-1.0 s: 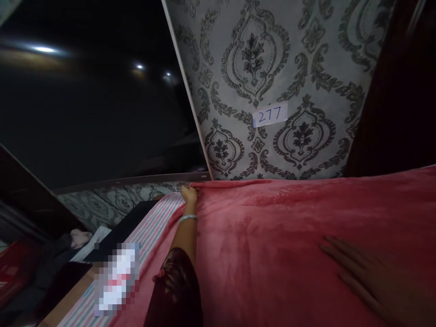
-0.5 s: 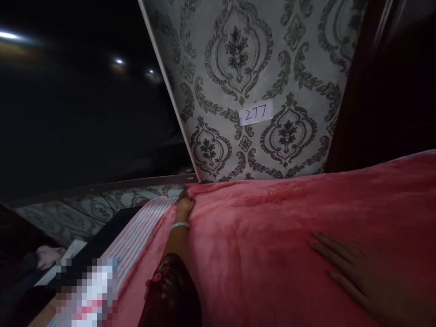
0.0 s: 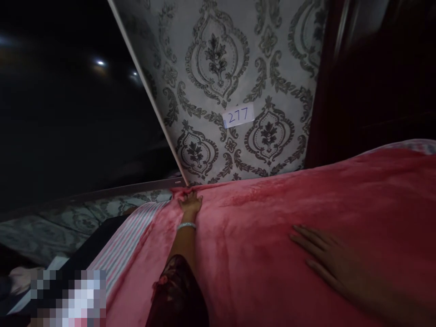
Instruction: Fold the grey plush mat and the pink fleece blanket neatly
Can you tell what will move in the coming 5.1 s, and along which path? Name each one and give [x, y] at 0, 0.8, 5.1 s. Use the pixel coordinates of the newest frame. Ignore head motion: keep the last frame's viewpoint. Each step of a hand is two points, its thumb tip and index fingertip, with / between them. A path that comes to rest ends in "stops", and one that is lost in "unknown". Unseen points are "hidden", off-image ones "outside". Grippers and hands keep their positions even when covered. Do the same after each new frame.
left hand: [201, 196]/[198, 191] [233, 204]/[226, 197] outside/[149, 320]

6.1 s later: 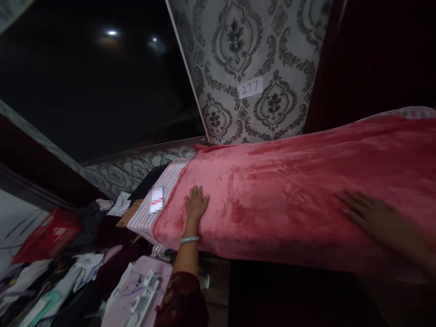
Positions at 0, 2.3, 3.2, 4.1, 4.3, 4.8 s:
pink fleece blanket: [307, 191] [307, 191] [295, 189] [299, 187] [299, 189] [302, 190]
left hand: [206, 196]/[201, 188] [210, 197]/[207, 194] [202, 188]/[204, 191] [216, 186]/[218, 188] [214, 183]/[216, 184] [214, 183]/[215, 183]
right hand: [345, 209]/[335, 197] [292, 181]/[292, 188] [295, 178]/[295, 183] [295, 178]/[292, 182] [293, 178]/[290, 181] [289, 180]/[286, 184]

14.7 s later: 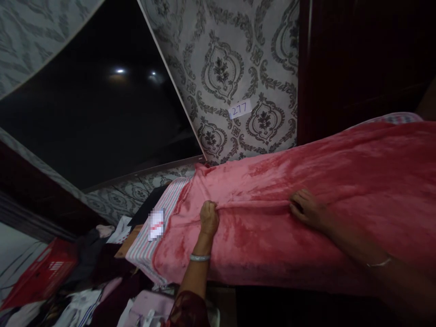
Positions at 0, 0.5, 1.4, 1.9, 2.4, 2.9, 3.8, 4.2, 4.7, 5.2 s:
left hand: [212, 209]/[217, 207] [214, 208]/[218, 205] [215, 209]/[220, 205] [216, 209]/[220, 206] [219, 213]/[221, 211] [188, 217]/[190, 212] [170, 203]/[171, 204] [177, 206]/[176, 202] [173, 216]/[176, 211] [172, 209]/[176, 205]
right hand: [291, 203]/[292, 207] [290, 203]/[292, 207] [290, 204]/[291, 208] [281, 207]/[278, 203] [271, 207]/[269, 211] [272, 207]/[267, 209] [273, 205]/[269, 208] stops

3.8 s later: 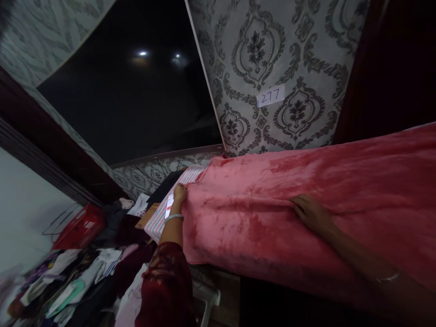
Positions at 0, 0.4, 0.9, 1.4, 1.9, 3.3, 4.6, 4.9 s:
left hand: [186, 186]/[186, 187] [192, 189]/[191, 186] [188, 199]/[191, 194] [187, 192]/[191, 189] [186, 191]/[189, 188] [186, 191]/[188, 190] [181, 192]/[185, 191] [179, 192]/[181, 190]

